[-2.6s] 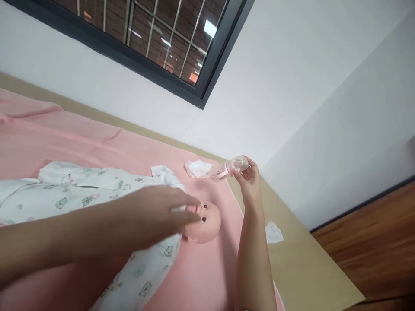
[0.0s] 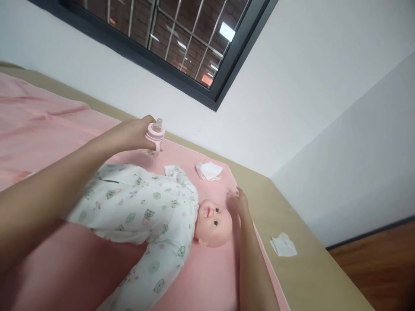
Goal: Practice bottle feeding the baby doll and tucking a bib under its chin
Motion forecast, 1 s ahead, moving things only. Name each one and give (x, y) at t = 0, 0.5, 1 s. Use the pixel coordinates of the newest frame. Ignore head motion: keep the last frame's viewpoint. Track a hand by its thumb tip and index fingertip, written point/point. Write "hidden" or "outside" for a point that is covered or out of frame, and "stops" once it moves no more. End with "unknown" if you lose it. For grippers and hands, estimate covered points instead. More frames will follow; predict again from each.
pink baby bottle with handles: (154, 137) (141, 146) (144, 147)
left hand: (161, 148)/(154, 131) (139, 151)/(144, 139) (138, 152)/(142, 138)

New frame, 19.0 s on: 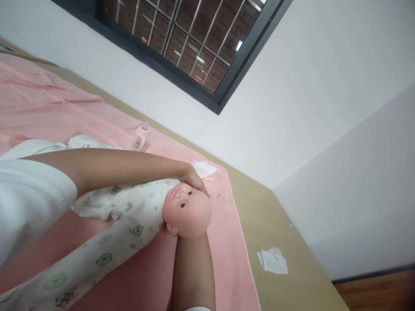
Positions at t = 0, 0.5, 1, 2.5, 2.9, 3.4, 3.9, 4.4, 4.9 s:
baby doll in white printed pajamas: (123, 199) (126, 200) hidden (113, 166) stops
white tissue: (204, 168) (204, 168) (204, 168) (167, 180) (174, 170) (164, 185) (170, 199) stops
left hand: (211, 203)/(210, 208) (206, 206)/(197, 216) unknown

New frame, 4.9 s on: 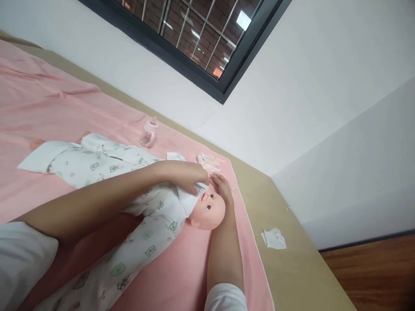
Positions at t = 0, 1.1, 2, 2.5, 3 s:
white tissue: (193, 195) (198, 189) stops
left hand: (194, 190)/(194, 186) (196, 180)/(196, 187) (193, 181)/(197, 190) (195, 186)/(196, 196) (191, 182)/(198, 192)

